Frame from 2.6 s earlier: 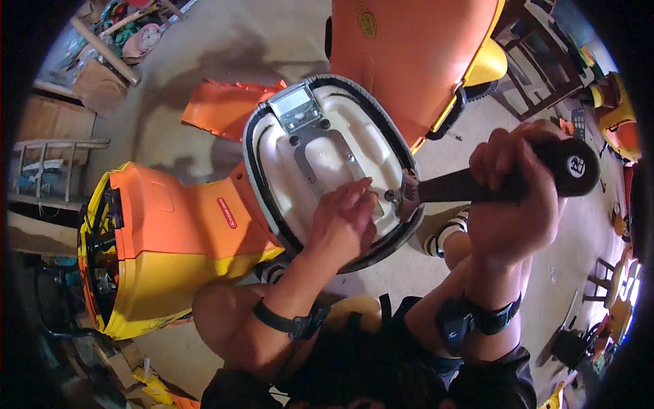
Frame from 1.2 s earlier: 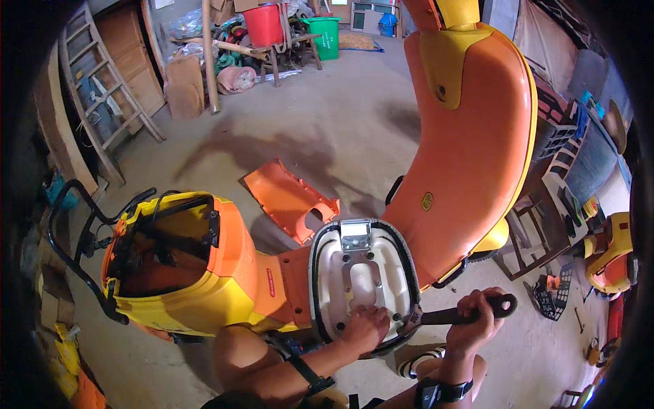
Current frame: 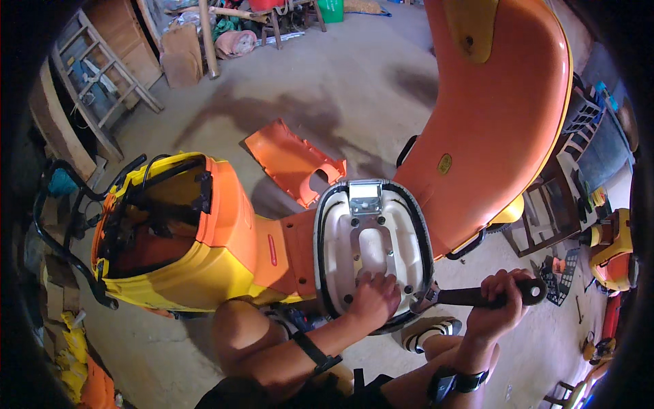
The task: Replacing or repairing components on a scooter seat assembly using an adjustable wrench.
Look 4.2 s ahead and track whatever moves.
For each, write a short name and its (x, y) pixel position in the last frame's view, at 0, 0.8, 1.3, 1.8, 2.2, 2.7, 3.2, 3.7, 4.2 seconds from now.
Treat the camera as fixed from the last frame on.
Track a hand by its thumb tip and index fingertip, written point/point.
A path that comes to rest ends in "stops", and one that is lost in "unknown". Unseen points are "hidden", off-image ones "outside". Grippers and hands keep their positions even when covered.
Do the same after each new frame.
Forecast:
black-handled adjustable wrench: (476, 297) (481, 306) (477, 305) (464, 300) (463, 305) (460, 302) (456, 298) (470, 300) (467, 299)
left hand: (392, 300)/(392, 291) (386, 301)/(389, 293) (388, 302)/(387, 287) (382, 316)/(391, 279) (385, 321)/(393, 283) outside/(412, 375) (366, 405)/(378, 374) (384, 408)/(406, 377) (389, 347)/(394, 302)
right hand: (513, 277)/(518, 270) (511, 291)/(520, 283) (501, 288)/(513, 278) (491, 282)/(496, 266) (501, 288)/(501, 272) (509, 278)/(503, 264) (513, 270)/(505, 278) (514, 277)/(514, 265) (513, 269)/(510, 257)

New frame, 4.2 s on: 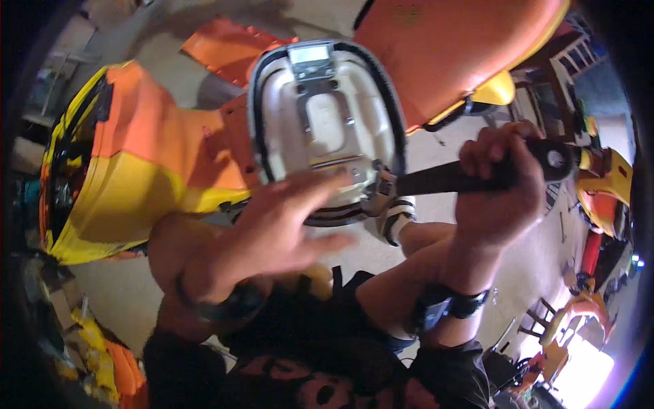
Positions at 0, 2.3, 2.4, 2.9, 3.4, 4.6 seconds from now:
black-handled adjustable wrench: (456, 177) (364, 231) (372, 231) (366, 202) (365, 187) (454, 179)
left hand: (350, 245)/(349, 180) (343, 264)/(347, 221) (350, 261)/(352, 220) (362, 231)/(351, 200) (359, 217)/(348, 185) (328, 183)/(316, 170)
right hand: (523, 142)/(516, 125) (496, 208)/(507, 195) (492, 216)/(504, 203) (399, 193)/(392, 163) (418, 151)/(435, 119) (550, 177)/(521, 170)

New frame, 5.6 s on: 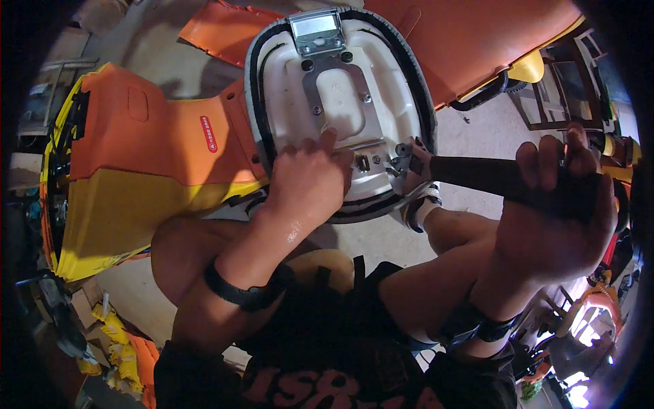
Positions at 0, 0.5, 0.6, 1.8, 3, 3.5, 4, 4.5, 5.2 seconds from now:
black-handled adjustable wrench: (499, 177) (498, 174) (496, 174) (489, 155) (477, 129) (481, 142) (482, 135) (465, 110) (439, 91)
left hand: (342, 170)/(335, 162) (343, 168)/(337, 162) (342, 169)/(339, 160) (341, 169)/(339, 163) (337, 182)/(340, 165) (367, 184)/(343, 158) (376, 188)/(344, 162) (390, 194)/(349, 165) (384, 191)/(353, 167)
right hand: (610, 198)/(586, 157) (610, 196)/(587, 160) (610, 194)/(587, 158) (604, 164)/(584, 135) (598, 124)/(566, 89) (593, 133)/(571, 110) (598, 133)/(575, 78) (511, 82)/(503, 44) (463, 56)/(449, 24)

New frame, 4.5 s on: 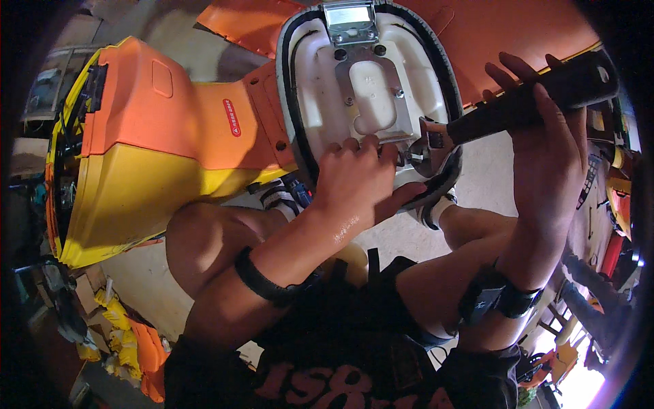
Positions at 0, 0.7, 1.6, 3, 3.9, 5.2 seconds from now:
black-handled adjustable wrench: (501, 113) (481, 93) (478, 88) (495, 109) (502, 119) (502, 126)
left hand: (418, 189)/(379, 157) (412, 186)/(382, 159) (389, 206)/(384, 149) (370, 214)/(384, 146) stops
right hand: (544, 92)/(538, 57) (507, 64)/(493, 32) (522, 60)/(498, 32) (568, 89)/(542, 64) (583, 107)/(556, 79) (577, 100)/(552, 77)

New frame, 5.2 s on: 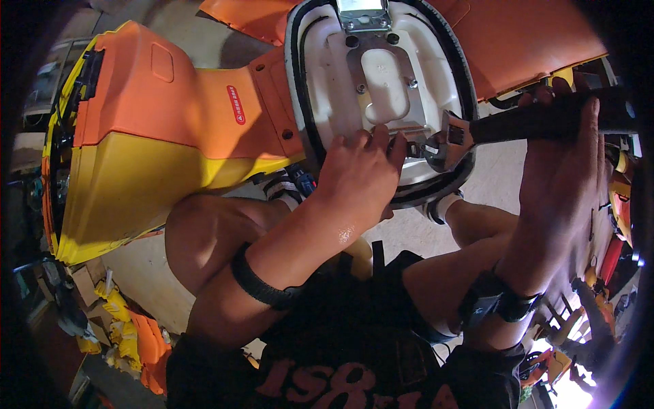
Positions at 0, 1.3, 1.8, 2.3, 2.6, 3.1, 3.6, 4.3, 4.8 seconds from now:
black-handled adjustable wrench: (519, 124) (512, 109) (513, 108) (509, 106) (508, 103) (507, 99) (514, 107) (514, 124) (518, 135)
right hand: (594, 105)/(570, 79) (582, 85)/(555, 55) (559, 83)/(555, 60) (542, 84)/(535, 58) (538, 77)/(542, 52) (592, 103)/(551, 45) (589, 100)/(553, 63) (594, 119)/(571, 92) (604, 135)/(584, 105)

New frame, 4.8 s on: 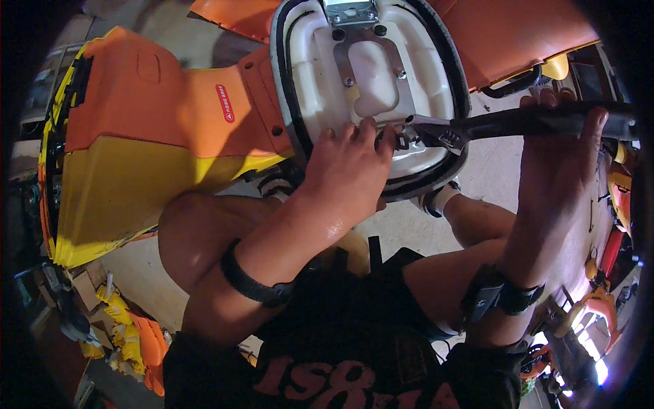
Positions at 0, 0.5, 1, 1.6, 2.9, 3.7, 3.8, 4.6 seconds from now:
black-handled adjustable wrench: (511, 123) (511, 119) (513, 132) (516, 152) (513, 163) (511, 179) (510, 179) (493, 217)
right hand: (601, 122)/(579, 90) (607, 129)/(583, 94) (610, 152)/(586, 113) (619, 180)/(599, 135) (619, 205)/(608, 163) (625, 252)/(595, 196) (626, 260)/(595, 201) (484, 334)/(525, 266)

